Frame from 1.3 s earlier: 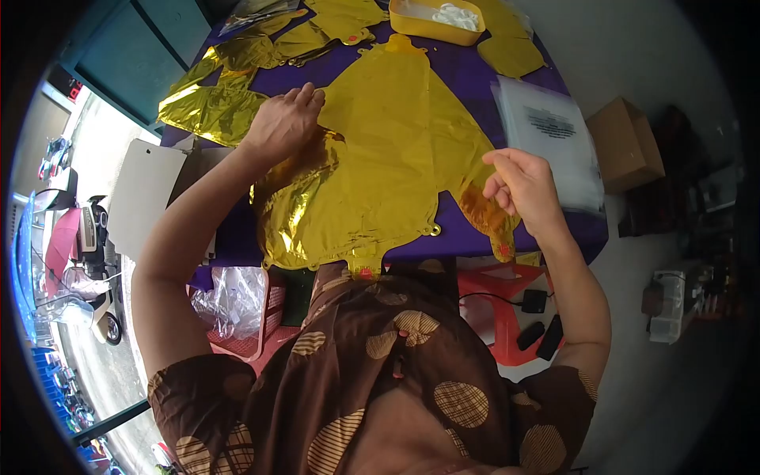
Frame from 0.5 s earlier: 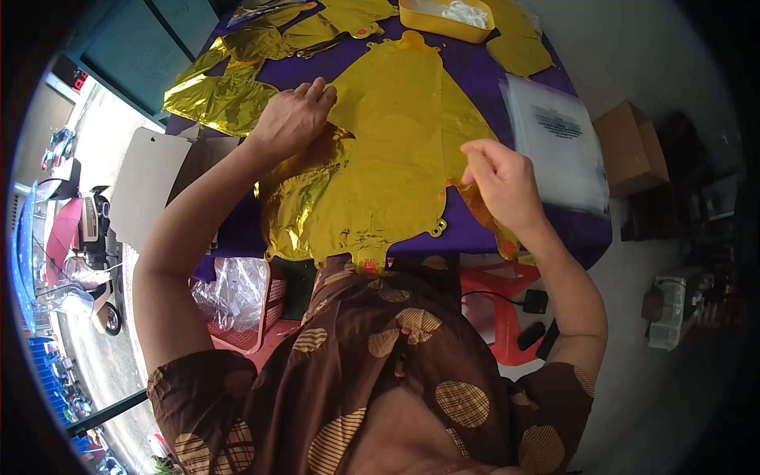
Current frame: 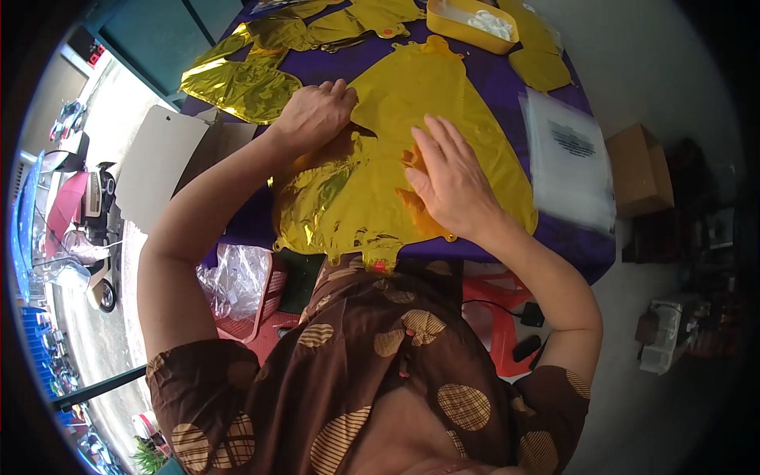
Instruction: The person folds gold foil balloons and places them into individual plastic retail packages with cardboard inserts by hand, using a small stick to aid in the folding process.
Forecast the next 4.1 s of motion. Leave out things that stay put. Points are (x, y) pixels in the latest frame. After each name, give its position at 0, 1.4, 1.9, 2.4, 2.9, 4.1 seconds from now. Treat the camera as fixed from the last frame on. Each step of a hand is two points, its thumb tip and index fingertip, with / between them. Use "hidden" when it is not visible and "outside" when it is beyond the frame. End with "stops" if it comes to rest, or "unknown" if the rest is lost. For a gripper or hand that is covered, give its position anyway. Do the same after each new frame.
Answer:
gold foil letter balloon: (406, 154) (388, 161) (395, 153) (405, 146) (412, 143) (406, 145)
left hand: (342, 111)/(344, 98) (289, 239)/(301, 247) (299, 234)/(301, 224) (372, 235)/(380, 209) (373, 201)/(387, 186) (377, 212)/(383, 194)
right hand: (410, 173)/(421, 132) (381, 202)/(398, 133) (377, 212)/(401, 132) (394, 204)/(399, 134) (400, 183)/(399, 134) (391, 180)/(404, 131)

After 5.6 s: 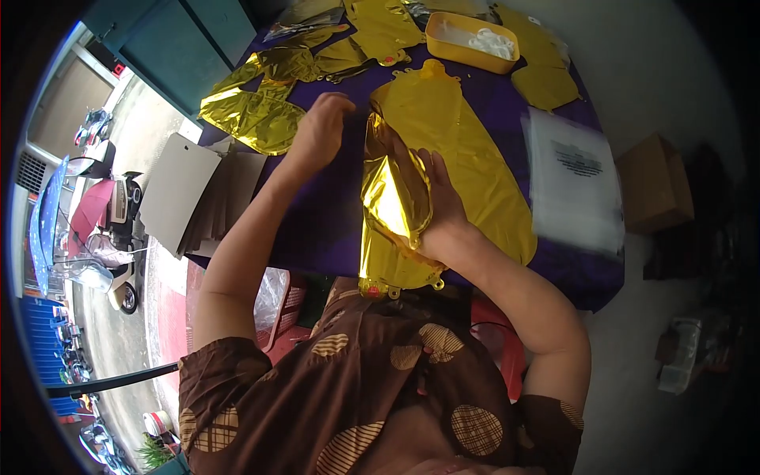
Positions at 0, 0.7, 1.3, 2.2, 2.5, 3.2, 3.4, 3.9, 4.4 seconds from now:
gold foil letter balloon: (425, 170) (424, 169) (420, 182) (422, 182) (410, 182) (417, 182) stops
left hand: (344, 109)/(346, 103) (413, 166)/(410, 124) (419, 206)/(414, 129) unknown
right hand: (391, 216)/(394, 166) (380, 217)/(375, 175) (521, 218)/(536, 229) (531, 238)/(540, 224) (454, 218)/(455, 180) (461, 192)/(466, 153) (455, 195)/(459, 155) (430, 198)/(429, 153) (444, 181)/(453, 133)

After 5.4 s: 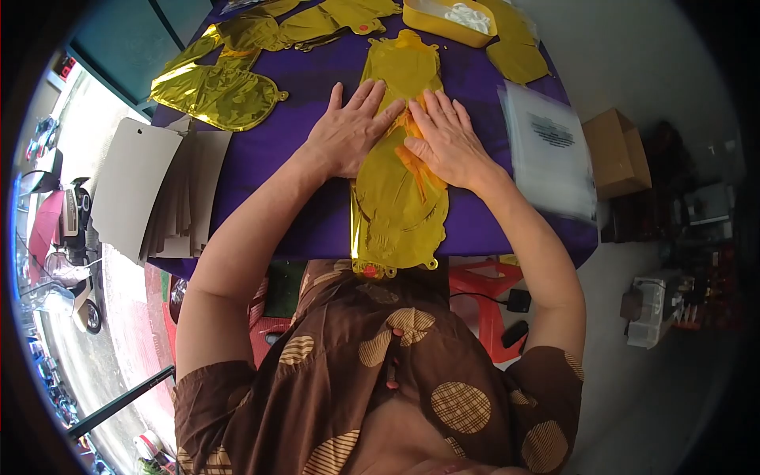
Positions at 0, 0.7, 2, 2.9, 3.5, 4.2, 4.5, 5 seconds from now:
left hand: (383, 164)/(401, 98) (385, 163)/(401, 97) (401, 183)/(398, 90) (381, 189)/(397, 146) (383, 191)/(395, 145) (305, 186)/(339, 149) (315, 190)/(351, 158) (330, 188)/(363, 156)
right hand: (407, 139)/(416, 100) (426, 148)/(430, 108) (413, 179)/(413, 113) (423, 141)/(431, 96) (441, 90)/(449, 62) (446, 205)/(452, 155) (442, 206)/(447, 155) (439, 213)/(438, 165)

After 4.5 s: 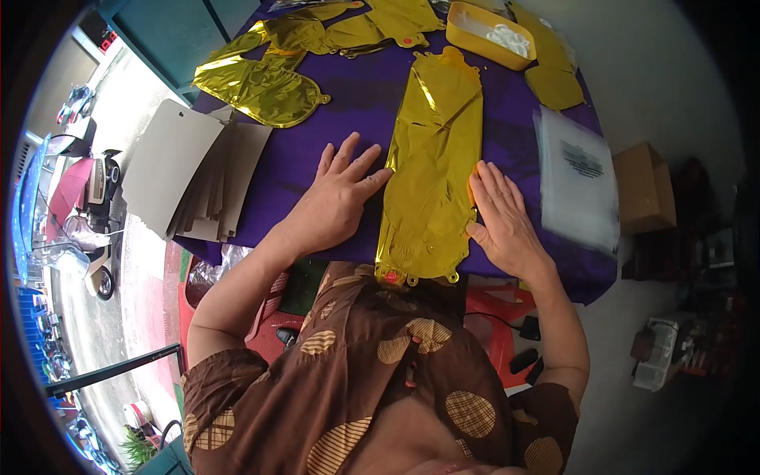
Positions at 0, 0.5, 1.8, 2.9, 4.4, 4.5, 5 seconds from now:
gold foil letter balloon: (435, 166) (437, 169) (438, 172) (427, 188) (422, 147) stops
left hand: (348, 194)/(386, 168) (362, 194)/(398, 167) (370, 194)/(400, 180) (371, 230)/(378, 208) (376, 180)/(376, 140) (407, 189)/(409, 136) unknown
right hand: (468, 224)/(479, 174) (465, 231)/(468, 184) (450, 241)/(441, 224) (486, 244)/(485, 220) (454, 200)/(488, 147) (453, 199)/(486, 145) (474, 191)/(503, 146)

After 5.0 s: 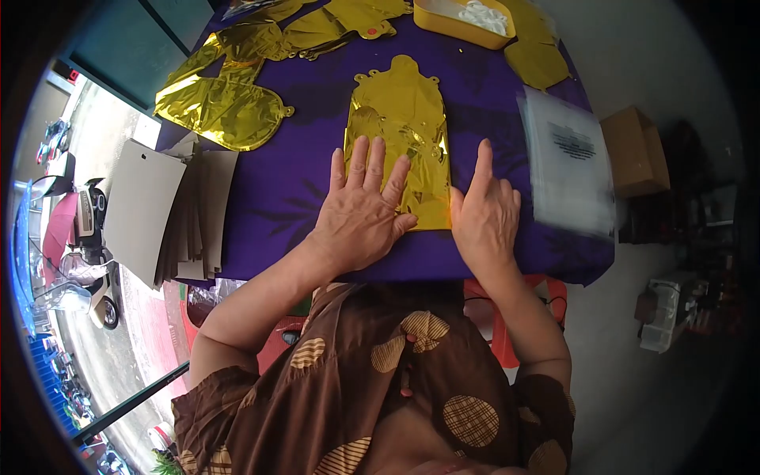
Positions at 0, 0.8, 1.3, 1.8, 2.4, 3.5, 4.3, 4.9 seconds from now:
gold foil letter balloon: (400, 154) (430, 266) (408, 295) (407, 295) (404, 298) (396, 346) (407, 345) (404, 336)
right hand: (459, 193)/(487, 144) (442, 315)/(427, 310) (425, 341)/(416, 343) (458, 291)/(436, 297) (432, 311)/(417, 314) (432, 323)/(429, 329) (450, 313)/(422, 304) (440, 290)/(430, 306)

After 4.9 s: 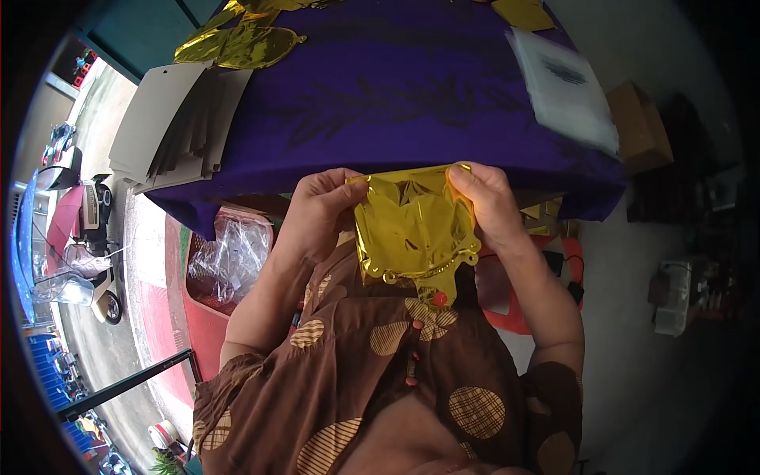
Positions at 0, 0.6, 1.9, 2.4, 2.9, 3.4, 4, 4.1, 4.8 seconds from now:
gold foil letter balloon: (416, 226) (410, 165) (407, 132) (405, 131) (412, 65) (516, 101) (529, 107) stops
grey cardboard insert: (154, 119) (154, 119) (154, 119) (154, 119) (154, 119) (152, 114) (304, 35) (351, 48) (387, 87)
left hand: (359, 182)/(368, 187) (373, 176)/(394, 164) (386, 161)/(398, 143) (389, 157)/(401, 141) (303, 113)/(302, 101) (154, 152)/(146, 143) (286, 92)/(276, 89) (339, 102)/(327, 93) (419, 108)/(421, 52)
right hand: (451, 166)/(443, 188) (455, 108)/(438, 122) (436, 170)/(436, 157) (434, 175)/(426, 158) (498, 116)/(479, 92) (554, 110)/(544, 107) (561, 116)/(547, 106) stops

